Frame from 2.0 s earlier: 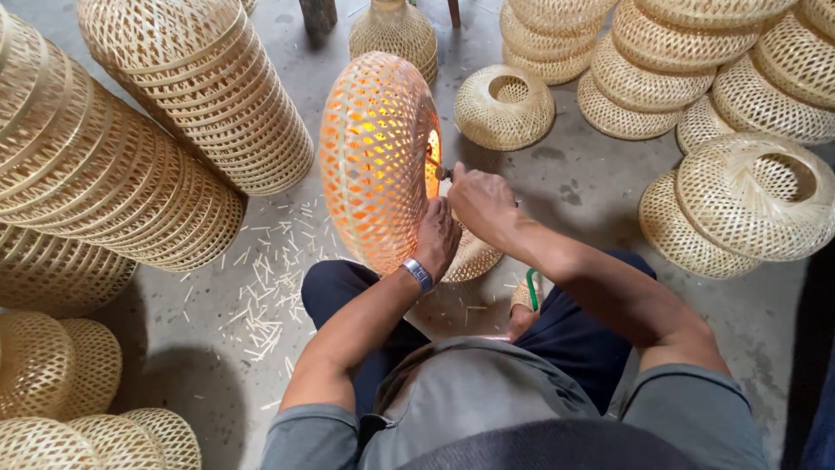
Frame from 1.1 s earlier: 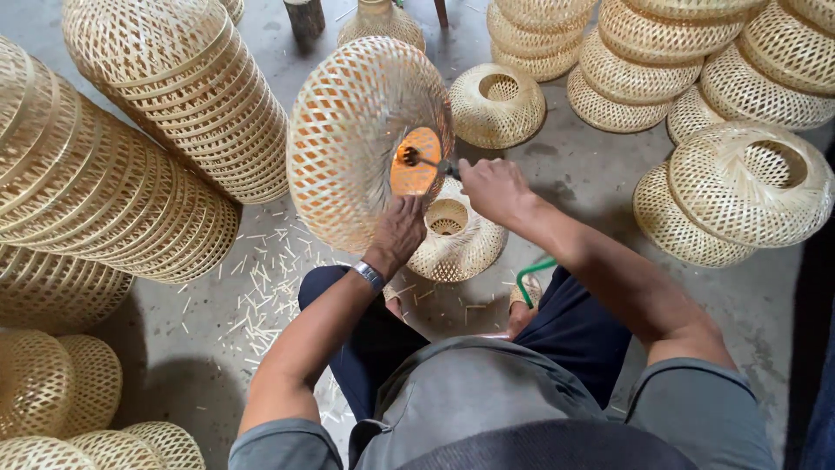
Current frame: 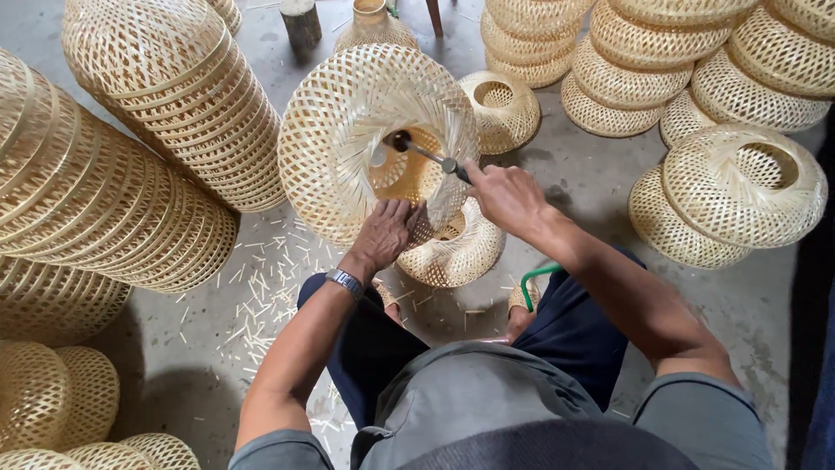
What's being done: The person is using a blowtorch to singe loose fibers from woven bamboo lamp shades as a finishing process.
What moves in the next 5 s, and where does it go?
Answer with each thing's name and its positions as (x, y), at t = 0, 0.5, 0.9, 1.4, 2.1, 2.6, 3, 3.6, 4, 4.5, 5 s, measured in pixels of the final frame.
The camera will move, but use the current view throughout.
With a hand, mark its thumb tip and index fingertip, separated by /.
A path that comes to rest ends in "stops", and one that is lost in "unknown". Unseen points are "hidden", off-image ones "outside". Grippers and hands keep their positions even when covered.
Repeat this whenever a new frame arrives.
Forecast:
round woven bamboo lamp shade: (377, 146) (382, 145) (387, 144) (409, 153) (394, 146) (433, 146) (444, 151) (407, 146) (395, 143) (396, 146) (395, 150)
blowtorch with green hose: (446, 164) (443, 167) (448, 165) (446, 192) (469, 159) (484, 210) (479, 191) (484, 156) (482, 167) (469, 190) (473, 167)
left hand: (407, 229)/(421, 200) (408, 231)/(422, 200) (408, 233)/(425, 202) (418, 241)/(436, 214) (425, 235)/(420, 225) (419, 244)/(436, 222) (426, 248)/(452, 225) (439, 231)/(440, 214) (428, 233)/(423, 225) (424, 231)/(419, 221) (419, 235)/(414, 224)
right hand: (474, 190)/(472, 163) (464, 199)/(467, 178) (480, 188)/(475, 167) (469, 214)/(461, 191) (502, 179)/(502, 165) (513, 224)/(502, 218) (503, 217)/(488, 196) (514, 180)/(509, 152) (507, 186)/(507, 173) (490, 202)/(493, 191) (501, 181)/(502, 179)

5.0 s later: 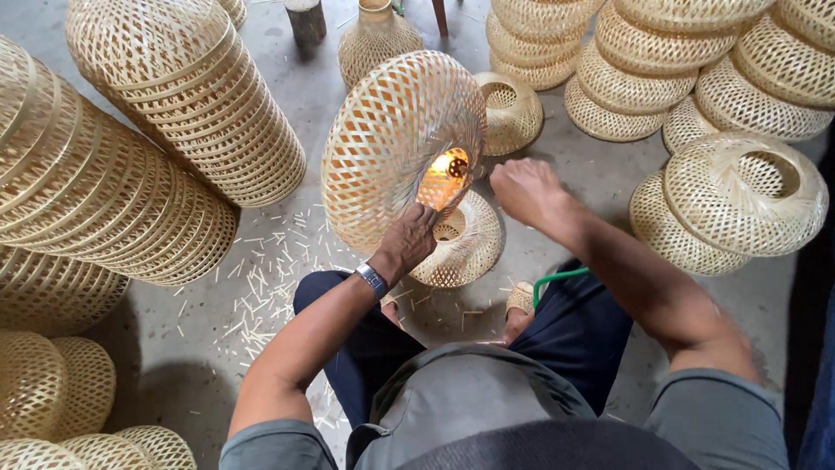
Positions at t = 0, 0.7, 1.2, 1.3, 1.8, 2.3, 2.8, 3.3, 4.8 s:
round woven bamboo lamp shade: (403, 153) (444, 176) (404, 154) (404, 150) (399, 146) (439, 172) (410, 166) (395, 165) (317, 140)
blowtorch with green hose: (480, 174) (477, 198) (489, 170) (484, 170) (485, 184) (467, 205) (475, 203) (467, 203) (500, 258)
left hand: (423, 239)/(419, 228) (428, 255)/(452, 234) (447, 238)/(443, 225) (442, 238)/(438, 223) (434, 237)/(428, 226) (431, 254)/(444, 231) (423, 246)/(440, 220) (415, 237)/(431, 210) (255, 144)/(278, 124)
right hand: (507, 189)/(508, 187) (496, 221)/(483, 200) (505, 196)/(505, 167) (507, 196)/(504, 173) (505, 204)/(504, 194) (488, 227)/(477, 206) (498, 230)/(499, 209) (486, 237)/(492, 206) (522, 301)/(519, 285)

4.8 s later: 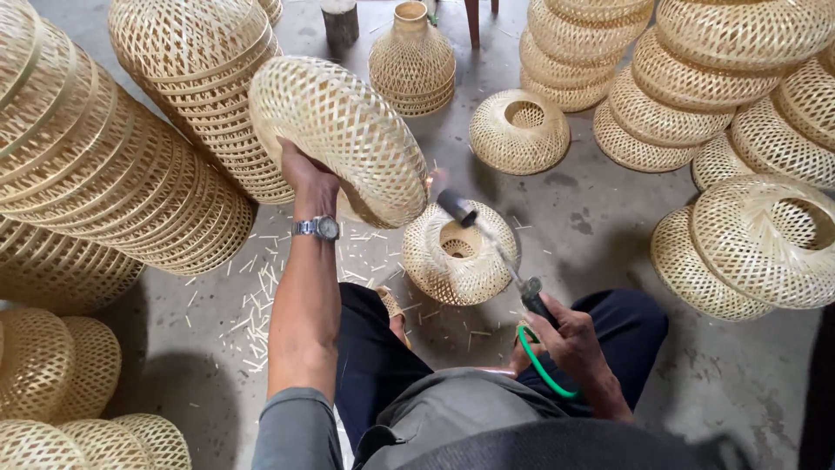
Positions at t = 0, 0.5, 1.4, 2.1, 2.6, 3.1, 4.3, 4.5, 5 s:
round woven bamboo lamp shade: (339, 140) (321, 95) (297, 103) (292, 109) (293, 133) (306, 110) (291, 119) (299, 115) (308, 101)
blowtorch with green hose: (514, 273) (511, 265) (507, 264) (501, 270) (498, 264) stops
left hand: (278, 138)/(302, 120) (232, 123)/(267, 96) (240, 139)/(253, 111) (243, 149)/(261, 120) (236, 151)/(253, 129) (235, 137)/(265, 113) (229, 143)/(255, 109) (222, 139)/(256, 109) (222, 133)/(271, 103)
right hand: (533, 318)/(530, 301) (533, 317)/(531, 293) (524, 310)/(522, 290) (522, 305)/(519, 293) (518, 308)/(521, 283) (521, 307)/(521, 287) (521, 305)/(521, 283) (522, 304)/(522, 285) (521, 298)/(524, 275)

